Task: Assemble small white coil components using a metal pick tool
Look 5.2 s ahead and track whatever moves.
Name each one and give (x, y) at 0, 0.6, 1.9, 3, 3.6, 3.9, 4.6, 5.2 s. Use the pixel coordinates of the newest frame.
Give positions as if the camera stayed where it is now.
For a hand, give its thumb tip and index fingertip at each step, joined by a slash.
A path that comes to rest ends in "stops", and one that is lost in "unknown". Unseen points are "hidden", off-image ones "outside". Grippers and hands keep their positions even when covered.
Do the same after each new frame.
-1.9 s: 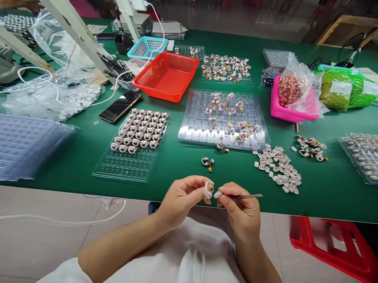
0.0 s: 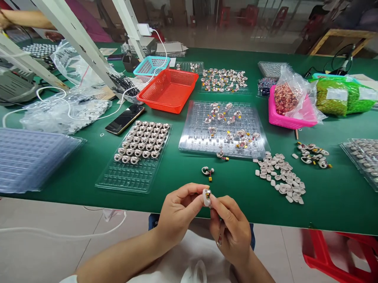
metal pick tool: (221, 231) (225, 225) (233, 206) (235, 212) (237, 213) (238, 213) (241, 211) (244, 218)
white coil component: (207, 197) (206, 197) (210, 196) (210, 206) (213, 207) (214, 208) (221, 208) (221, 211)
left hand: (211, 195)/(209, 190) (211, 195)/(209, 191) (212, 194)/(212, 190) (207, 202)/(215, 199) (207, 202)/(217, 197) (208, 203)/(219, 199) (212, 204)/(223, 197) (213, 206)/(226, 200)
right hand: (215, 213)/(212, 198) (213, 211)/(209, 199) (219, 200)/(216, 194) (216, 207)/(215, 202) (217, 207)/(217, 202) (218, 208)/(218, 203) (223, 206)/(223, 202) (224, 211)/(224, 206)

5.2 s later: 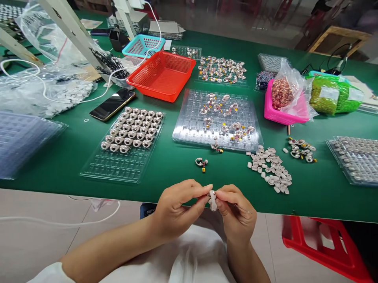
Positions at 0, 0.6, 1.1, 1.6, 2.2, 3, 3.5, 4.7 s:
metal pick tool: (235, 207) (233, 201) (235, 199) (232, 199) (228, 204) (223, 214) (217, 210) (238, 211)
white coil component: (213, 200) (214, 201) (216, 200) (213, 201) (206, 204) (204, 209) (204, 211) (218, 221)
left hand: (206, 196)/(218, 190) (205, 198)/(219, 191) (205, 198)/(221, 189) (205, 201)/(220, 192) (202, 203)/(215, 195) (203, 205)/(205, 199) (207, 206)/(199, 200) (221, 231)/(227, 199)
right hand: (216, 201)/(216, 196) (216, 201)/(217, 196) (217, 200)/(216, 194) (216, 199)/(215, 191) (212, 203)/(209, 197) (206, 211)/(205, 203) (206, 212)/(203, 205) (216, 222)/(207, 219)

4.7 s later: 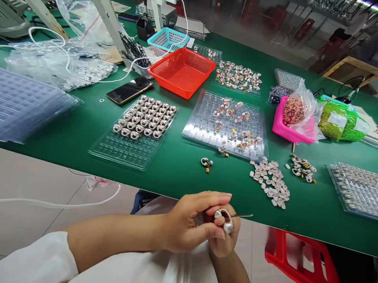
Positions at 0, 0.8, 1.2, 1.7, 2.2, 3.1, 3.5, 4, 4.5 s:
metal pick tool: (240, 216) (216, 199) (216, 207) (206, 218) (209, 209) (223, 185) (228, 176) (218, 165) (226, 183)
white coil component: (224, 221) (209, 191) (205, 199) (204, 202) (198, 202) (143, 137) stops
white coil component: (206, 163) (206, 163) (206, 163) (206, 163) (206, 163) (206, 163) (206, 163) (213, 167) (213, 183)
left hand: (223, 232)/(236, 202) (204, 191)/(207, 190) (210, 194)/(208, 197) (206, 213)/(215, 196) (192, 214)/(203, 192) (142, 139)/(146, 143) (162, 160)/(169, 160) (203, 178)/(208, 163) (210, 187)/(212, 180)
right hand: (218, 222)/(207, 218) (211, 193)/(209, 181) (208, 200)/(205, 187) (205, 205)/(201, 197) (197, 205)/(192, 189) (187, 198)/(178, 190) (220, 172)/(215, 170) (212, 168)/(212, 168) (214, 185)/(218, 181)

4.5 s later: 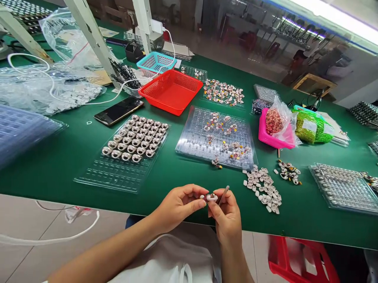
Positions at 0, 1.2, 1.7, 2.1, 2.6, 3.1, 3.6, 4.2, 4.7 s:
metal pick tool: (223, 197) (217, 198) (220, 200) (219, 200) (220, 214) (217, 209) (219, 219) (218, 217) (219, 211)
white coil component: (210, 198) (204, 203) (206, 204) (205, 205) (204, 203) (204, 203) (207, 203) (207, 204) (207, 209)
left hand: (207, 203)/(209, 195) (203, 201)/(206, 195) (204, 203)/(206, 200) (202, 201)/(205, 198) (202, 202)/(211, 197) (201, 202)/(206, 195) (202, 202)/(209, 198) (207, 208)/(210, 202) (207, 212)/(211, 206)
right hand: (211, 199)/(214, 195) (209, 202)/(206, 203) (211, 201)/(207, 203) (210, 203)/(206, 205) (209, 207)/(206, 206) (208, 208)/(206, 206) (208, 210)/(208, 207) stops

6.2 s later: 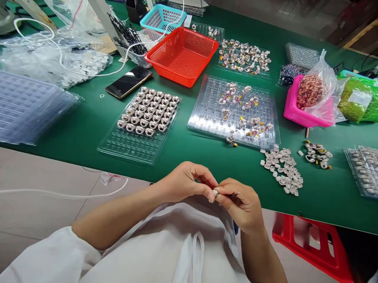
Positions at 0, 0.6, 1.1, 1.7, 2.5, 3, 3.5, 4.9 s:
metal pick tool: (232, 197) (229, 192) (221, 210) (234, 191) (232, 187) (234, 181) (232, 179) (231, 186)
white coil component: (215, 193) (215, 189) (219, 199) (220, 184) (221, 188) (222, 187) (221, 182) (217, 187)
left hand: (218, 200)/(216, 190) (215, 189)/(215, 184) (222, 202)/(221, 192) (215, 183)/(223, 179) (220, 191)/(228, 186) (214, 188)/(234, 183) (220, 184)/(229, 180) (222, 184)/(225, 183)
right hand: (218, 196)/(214, 196) (221, 189)/(215, 184) (224, 197)/(215, 195) (220, 191)/(223, 184) (223, 190)/(222, 189) (225, 188)/(221, 190) (225, 186)/(221, 184) (219, 187)/(219, 192)

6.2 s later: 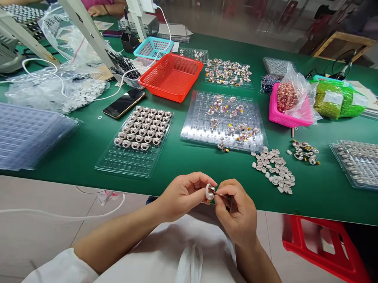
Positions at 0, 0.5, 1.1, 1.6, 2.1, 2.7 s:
left hand: (219, 190)/(215, 188) (219, 191)/(214, 188) (215, 194)/(214, 188) (215, 193)/(213, 187) (209, 198)/(210, 189) (215, 189)/(209, 185)
right hand: (216, 197)/(216, 197) (216, 197)/(212, 192) (216, 196)/(210, 191) (216, 196)/(210, 193) (216, 198)/(211, 199) (214, 193)/(211, 191)

